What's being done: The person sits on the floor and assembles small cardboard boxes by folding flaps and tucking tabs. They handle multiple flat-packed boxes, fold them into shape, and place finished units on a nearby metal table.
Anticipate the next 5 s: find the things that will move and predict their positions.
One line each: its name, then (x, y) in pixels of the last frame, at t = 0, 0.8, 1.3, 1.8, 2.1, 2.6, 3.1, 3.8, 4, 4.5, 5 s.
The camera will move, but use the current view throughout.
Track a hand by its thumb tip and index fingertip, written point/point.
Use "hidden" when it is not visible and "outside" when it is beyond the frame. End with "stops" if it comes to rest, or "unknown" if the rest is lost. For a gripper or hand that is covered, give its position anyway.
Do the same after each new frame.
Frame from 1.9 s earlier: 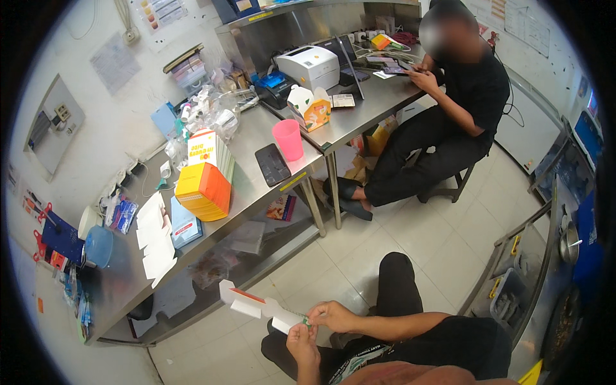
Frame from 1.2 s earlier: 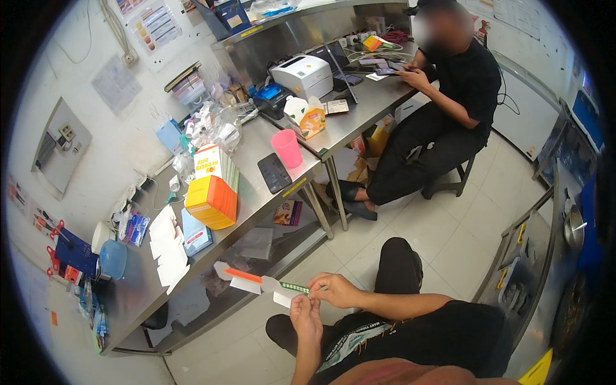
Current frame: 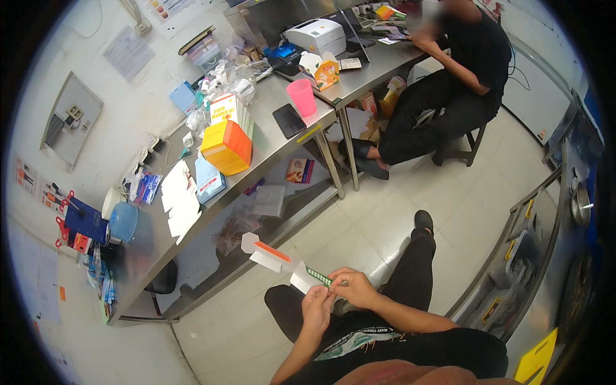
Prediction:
orange, green and white folding cardboard box: (293, 269) (323, 253) (347, 255) (359, 256) (347, 275) (336, 263) (339, 243) (373, 253) (375, 258) (381, 252) (382, 267)
left hand: (324, 289)/(323, 288) (355, 268)/(353, 265) (375, 269)/(372, 267) (363, 294)/(364, 285) (344, 313)/(345, 302) (350, 293)/(343, 284) (358, 262)/(349, 257) (378, 246)/(378, 245) (382, 252)/(382, 252) (384, 250)/(382, 250) (385, 264)/(382, 258)
right hand: (332, 289)/(333, 288) (363, 265)/(363, 262) (379, 268)/(373, 252) (373, 250)/(377, 242) (365, 274)/(364, 268) (356, 269)/(352, 266) (357, 246)/(356, 246) (385, 242)/(384, 239) (389, 248)/(388, 248) (390, 243)/(387, 243) (390, 257)/(389, 257)

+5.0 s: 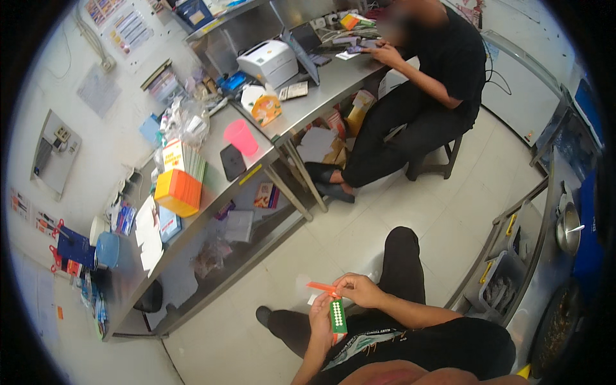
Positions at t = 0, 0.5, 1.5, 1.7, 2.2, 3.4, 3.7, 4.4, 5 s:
orange, green and white folding cardboard box: (329, 301) (303, 312) (308, 290) (313, 295) (304, 272) (269, 313) (275, 311) (300, 313) (306, 324)
left hand: (332, 299)/(330, 293) (306, 311)/(305, 306) (306, 279)/(301, 276) (313, 287)/(308, 285) (302, 268)/(295, 265) (276, 295)/(276, 291) (262, 286)/(260, 287) (284, 292)/(284, 293) (288, 306)/(284, 305)
right hand: (337, 292)/(337, 292) (312, 311)/(313, 309) (473, 187)/(468, 190) (430, 154)/(420, 160) (426, 227)/(424, 232) (284, 306)/(271, 293) (277, 284)/(274, 279) (284, 283)/(285, 285) (291, 303)/(289, 302)

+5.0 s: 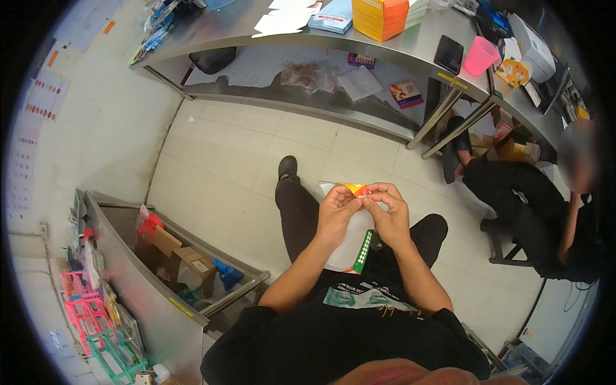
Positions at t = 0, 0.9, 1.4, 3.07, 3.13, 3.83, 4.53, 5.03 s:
orange, green and white folding cardboard box: (351, 229) (300, 186) (340, 176) (316, 206) (316, 209) (358, 145) (336, 151) (331, 155)
left hand: (358, 199)/(355, 193) (321, 183)/(323, 173) (307, 201)/(308, 198) (333, 224)/(332, 223) (333, 225)/(334, 224) (361, 165)/(363, 165) (339, 174)/(343, 173) (333, 176)/(337, 178)
right hand: (366, 201)/(365, 198) (324, 184)/(328, 177) (368, 213)/(365, 206) (340, 231)/(342, 232) (342, 230)/(343, 231) (371, 170)/(369, 170) (348, 180)/(348, 178) (346, 182)/(345, 181)

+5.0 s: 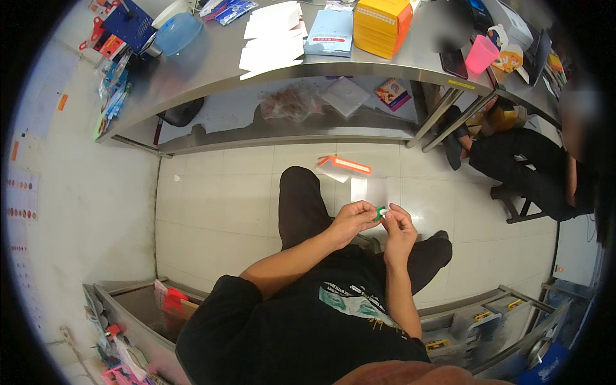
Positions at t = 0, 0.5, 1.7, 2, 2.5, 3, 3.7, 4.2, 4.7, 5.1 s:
orange, green and white folding cardboard box: (364, 191) (346, 205) (363, 236) (349, 227) (349, 215) (350, 214) (370, 234) (360, 228) (336, 212) (358, 215)
left hand: (373, 212)/(376, 212) (365, 224)/(368, 219) (384, 238)/(381, 228) (367, 222)/(369, 218) (365, 218)/(364, 211) (369, 222)/(368, 210) (386, 232)/(388, 226) (375, 232)/(376, 224) (349, 217)/(355, 206) (372, 223)/(374, 213)
right hand: (388, 214)/(386, 212) (375, 228)/(373, 224) (391, 242)/(393, 222) (381, 242)/(377, 220) (381, 224)/(384, 217) (380, 227)/(382, 221) (401, 234)/(399, 230) (386, 236)/(385, 231) (366, 237)/(365, 231) (381, 237)/(383, 234)

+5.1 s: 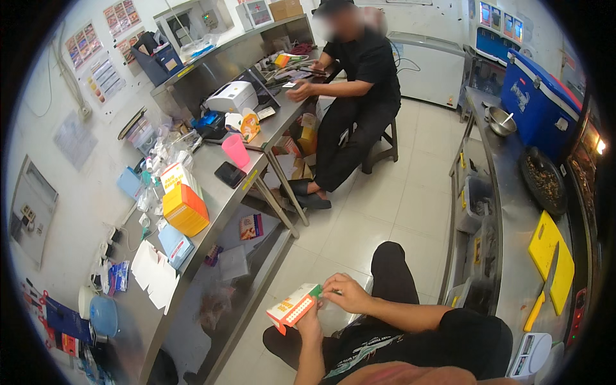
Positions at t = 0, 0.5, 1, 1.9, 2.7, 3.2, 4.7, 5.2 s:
orange, green and white folding cardboard box: (300, 306) (296, 319) (297, 314) (297, 311) (326, 297) (304, 291) (255, 281) (270, 267)
left hand: (313, 298)/(308, 293) (311, 302)/(310, 297) (310, 300)/(308, 293) (315, 302)/(307, 293) (311, 281)/(322, 279) (308, 281)/(307, 279) (254, 274)/(250, 268) (266, 263)/(261, 258)
right hand: (325, 296)/(324, 293) (317, 297)/(315, 296) (319, 297)/(316, 294) (320, 304)/(321, 294) (332, 300)/(328, 291) (318, 284)/(313, 276) (267, 268)/(263, 264) (272, 259)/(271, 255)

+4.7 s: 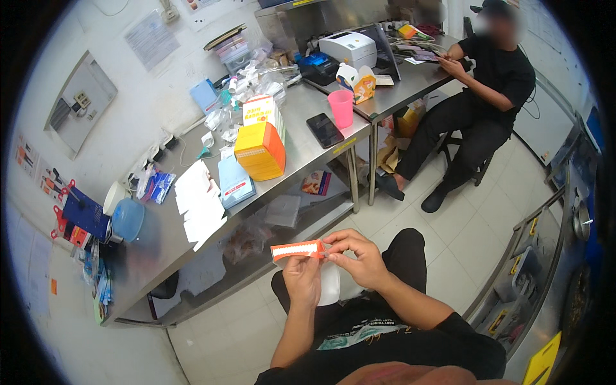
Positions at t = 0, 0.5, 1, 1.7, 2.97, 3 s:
orange, green and white folding cardboard box: (312, 266) (330, 252) (335, 234) (338, 264) (340, 233) (340, 230)
left hand: (314, 257)/(313, 249) (328, 244)/(325, 237) (314, 228)/(319, 222) (314, 231)/(324, 226) (330, 248)/(327, 239) (336, 252)/(326, 234)
right hand: (331, 258)/(329, 253) (337, 245)/(337, 240) (338, 221)/(343, 214) (333, 235)/(332, 238) (344, 236)/(339, 231) (345, 231)/(339, 225)

